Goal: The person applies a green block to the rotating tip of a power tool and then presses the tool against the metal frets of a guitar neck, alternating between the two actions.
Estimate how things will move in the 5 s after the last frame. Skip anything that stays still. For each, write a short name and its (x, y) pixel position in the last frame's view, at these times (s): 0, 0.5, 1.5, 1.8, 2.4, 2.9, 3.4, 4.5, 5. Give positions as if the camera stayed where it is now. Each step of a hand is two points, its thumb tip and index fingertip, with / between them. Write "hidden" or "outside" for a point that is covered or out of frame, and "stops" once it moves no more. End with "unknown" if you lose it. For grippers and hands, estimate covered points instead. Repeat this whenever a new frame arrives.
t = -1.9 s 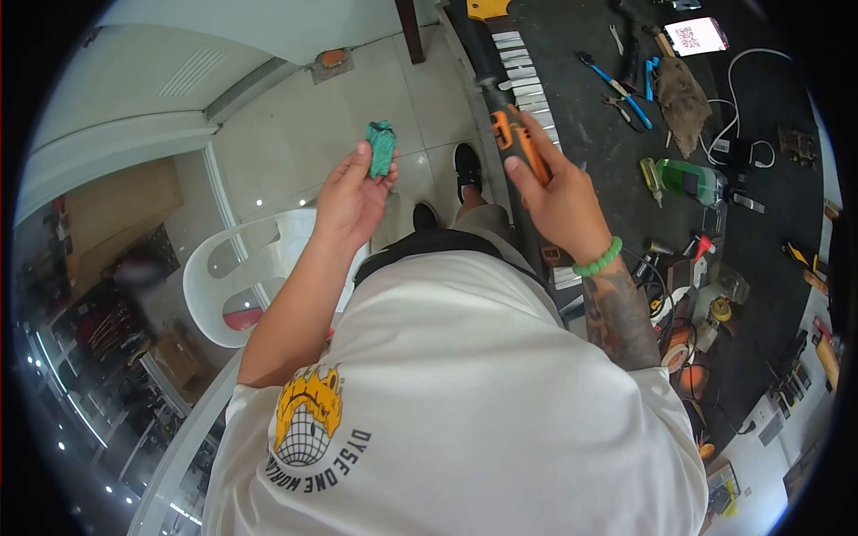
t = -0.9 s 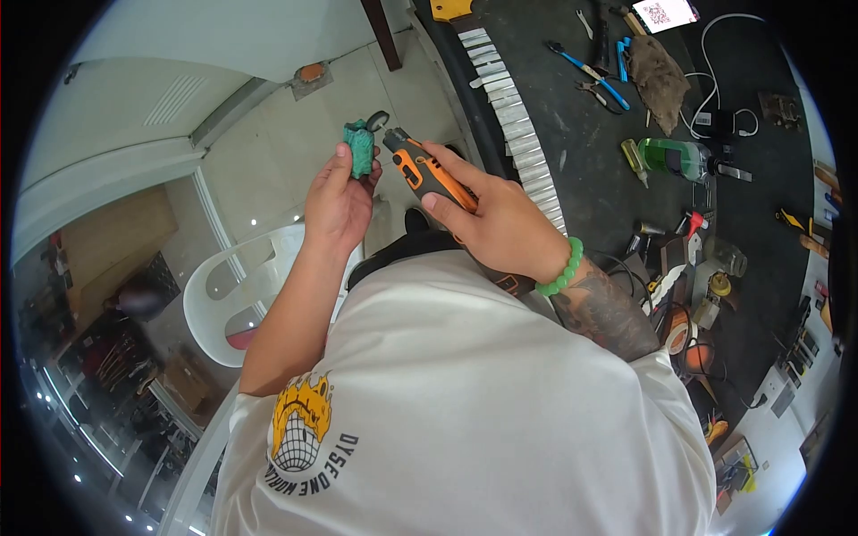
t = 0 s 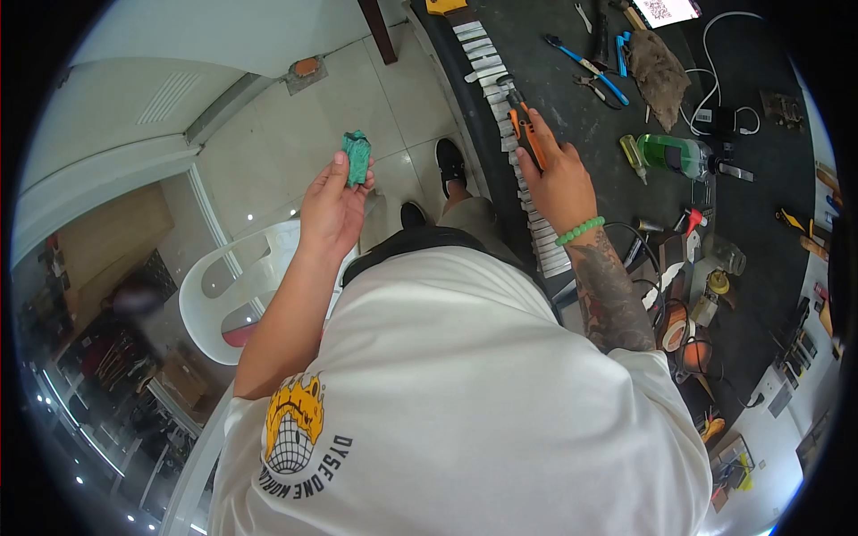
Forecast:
green polishing compound block: (357, 158) (355, 160) (354, 157) (352, 158) (355, 153) (357, 156) (353, 191) (360, 196) (359, 195)
orange and gray rotary tool: (528, 130) (527, 130) (513, 134) (512, 134) (492, 147) (432, 198) (428, 247) (528, 157) (523, 158)
left hand: (336, 148)/(359, 150) (335, 149)/(358, 151) (334, 148)/(357, 148) (331, 149)/(354, 149) (334, 143)/(358, 145) (333, 147)/(361, 146) (329, 182)/(356, 179) (339, 187)/(362, 184) (338, 184)/(362, 182)
right hand: (522, 150)/(533, 107) (521, 150)/(533, 105) (511, 153)/(522, 108) (508, 154)/(519, 109) (491, 164)/(499, 117) (429, 224)/(433, 164) (422, 274)/(437, 210) (523, 173)/(534, 128) (520, 174)/(531, 129)

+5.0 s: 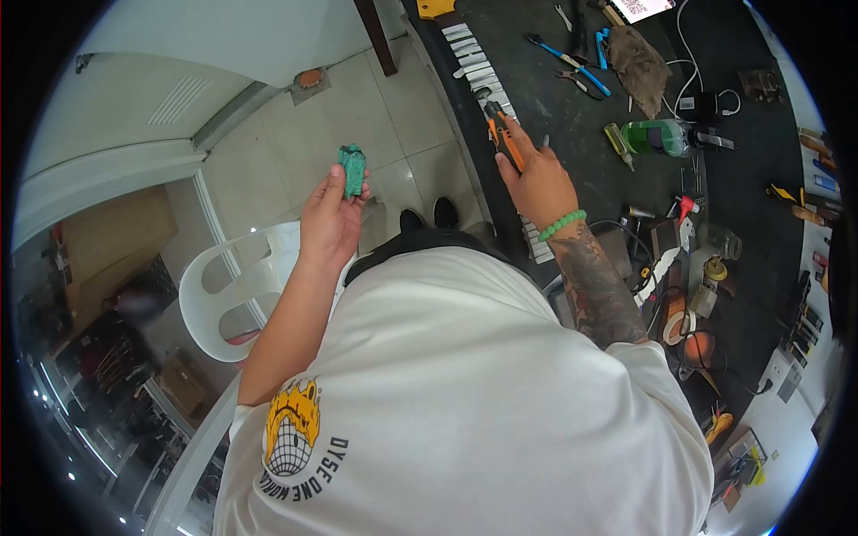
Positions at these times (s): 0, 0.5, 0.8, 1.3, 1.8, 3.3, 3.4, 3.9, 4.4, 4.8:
green polishing compound block: (353, 172) (356, 166) (366, 155) (371, 160) (368, 156) (358, 166) (357, 165) (355, 168) (354, 168) (361, 162)
orange and gray rotary tool: (505, 139) (494, 147) (438, 183) (434, 187) (437, 180) (514, 133) (503, 136) (521, 131) (525, 131) (466, 168)
left hand: (333, 160)/(356, 161) (334, 158)/(356, 157) (344, 145)/(368, 145) (352, 149)/(374, 151) (349, 145)/(371, 147) (340, 156)/(361, 157) (340, 156)/(360, 157) (338, 158)/(359, 158) (335, 159)/(356, 159) (339, 154)/(364, 154)
right hand: (503, 155)/(512, 112) (489, 162)/(496, 118) (439, 207)/(437, 152) (436, 211)/(434, 155) (437, 202)/(437, 147) (511, 149)/(521, 108) (500, 153)/(511, 111) (517, 148)/(528, 107) (519, 146)/(531, 106) (468, 188)/(474, 134)

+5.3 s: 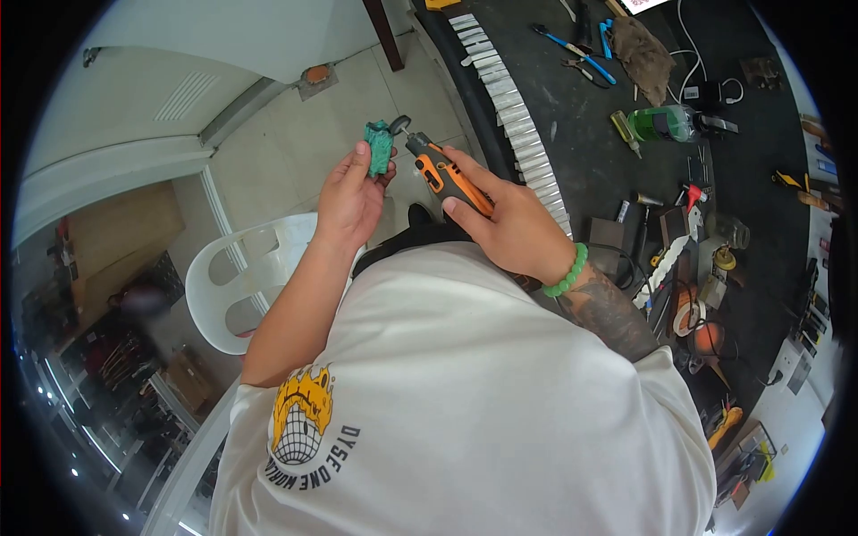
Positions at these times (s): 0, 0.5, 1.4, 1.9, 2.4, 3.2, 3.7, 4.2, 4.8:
green polishing compound block: (379, 147) (376, 165) (380, 170) (375, 172) (370, 172) stops
orange and gray rotary tool: (448, 178) (516, 158) (542, 135) (529, 138) (521, 141) (517, 140) (516, 141) (533, 135) (540, 132)
left hand: (356, 138)/(381, 139) (358, 155)/(379, 155) (362, 160)/(382, 161) (356, 163)/(377, 163) (350, 164)/(372, 163) stops
right hand: (451, 201)/(452, 145) (508, 172)/(517, 125) (536, 150)/(547, 109) (523, 153)/(532, 112) (517, 155)/(526, 114) (515, 155)/(523, 113) (513, 157)/(521, 115) (528, 151)/(539, 110) (534, 149)/(545, 107)

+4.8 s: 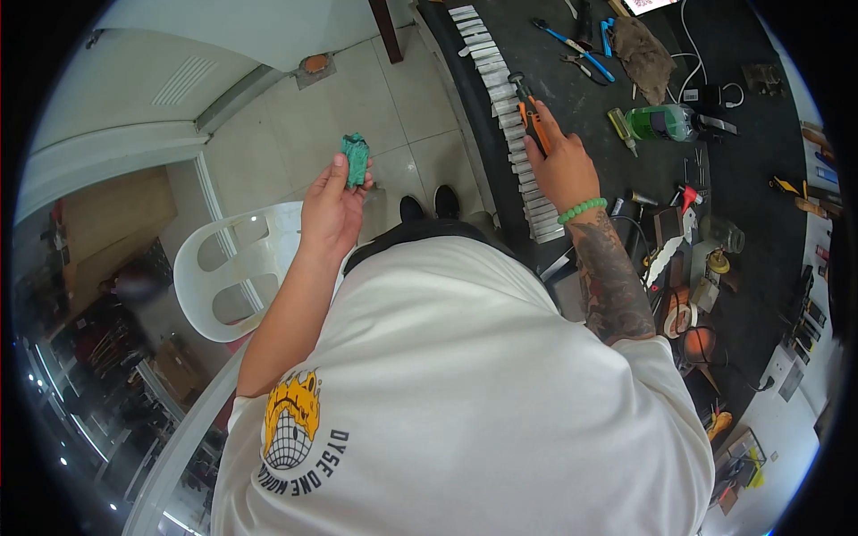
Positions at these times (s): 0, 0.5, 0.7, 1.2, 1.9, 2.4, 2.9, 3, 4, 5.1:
green polishing compound block: (358, 157) (358, 157) (359, 155) (371, 140) (369, 150) (358, 166) (360, 165) (360, 164) (360, 160) (357, 154)
orange and gray rotary tool: (535, 123) (539, 123) (529, 130) (440, 166) (448, 172) (544, 142) (522, 145) (518, 146) (538, 140) (515, 145)
right hand: (528, 140)/(541, 99) (532, 136)/(545, 98) (521, 143)/(535, 100) (439, 192)/(442, 136) (448, 197)/(451, 142) (536, 156)/(551, 116) (517, 161)/(531, 121) (516, 162)/(530, 121) (531, 156)/(545, 117) (511, 162)/(522, 121)

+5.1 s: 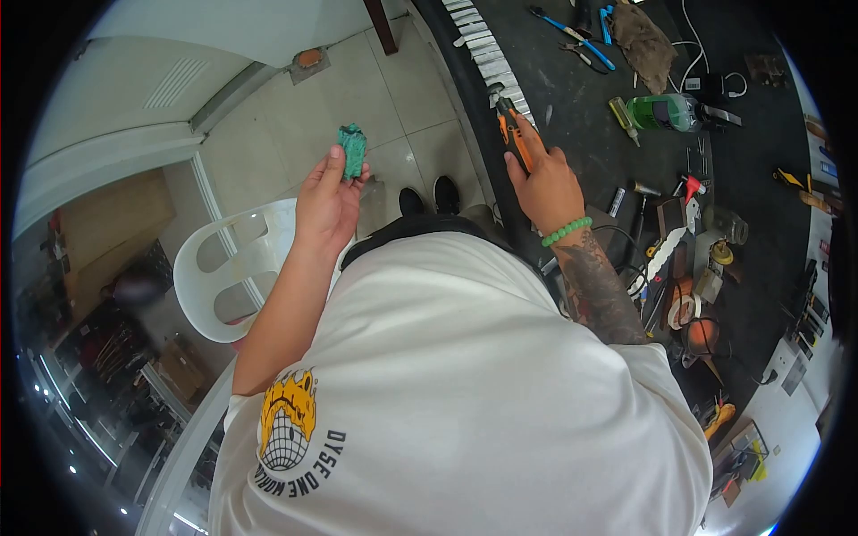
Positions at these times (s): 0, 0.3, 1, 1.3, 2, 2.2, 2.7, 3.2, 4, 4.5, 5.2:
green polishing compound block: (351, 151) (352, 150) (362, 142) (358, 139) (353, 139) (357, 141) (347, 151) (354, 151) (364, 151) (378, 150) (376, 151)
orange and gray rotary tool: (515, 137) (516, 139) (440, 168) (431, 172) (425, 174) (429, 168) (538, 127) (530, 134) (522, 144) (456, 186) (453, 190)
left hand: (332, 141)/(352, 144) (332, 139)/(353, 143) (341, 131)/(359, 128) (336, 131)/(358, 129) (331, 130)/(354, 131) (336, 130)/(356, 130) (327, 141)/(345, 139) unknown
right hand: (510, 154)/(521, 112) (514, 156)/(523, 114) (450, 200)/(445, 139) (439, 203)/(433, 139) (432, 204)/(429, 140) (435, 199)/(435, 133) (530, 143)/(544, 103) (526, 150)/(538, 108) (519, 164)/(532, 116) (461, 219)/(460, 154) (459, 223)/(458, 162)

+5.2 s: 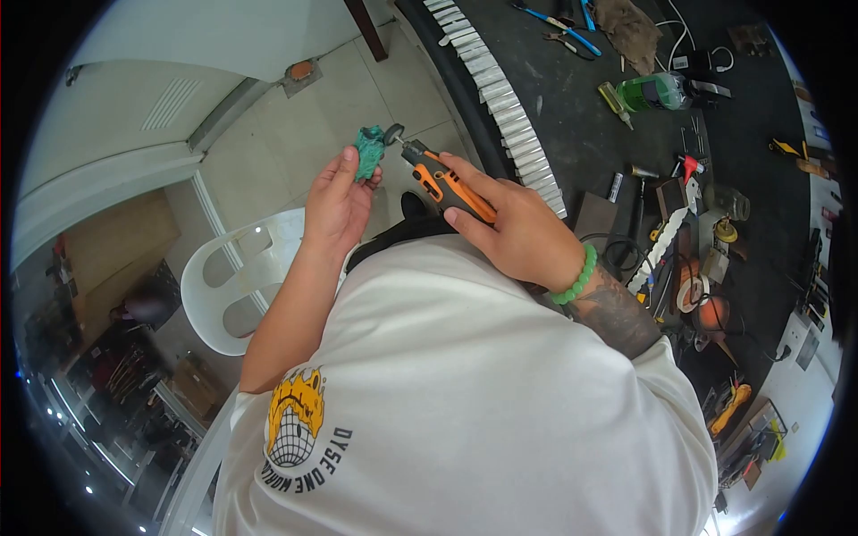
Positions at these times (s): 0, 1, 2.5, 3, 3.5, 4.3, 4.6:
orange and gray rotary tool: (446, 184) (526, 141) (538, 137) (512, 147) (539, 135) (544, 139) (460, 191)
right hand: (455, 215)/(449, 155) (523, 159)/(532, 116) (532, 153)/(543, 112) (512, 165)/(517, 121) (535, 151)/(545, 111) (538, 156)/(552, 114) (470, 220)/(472, 158)

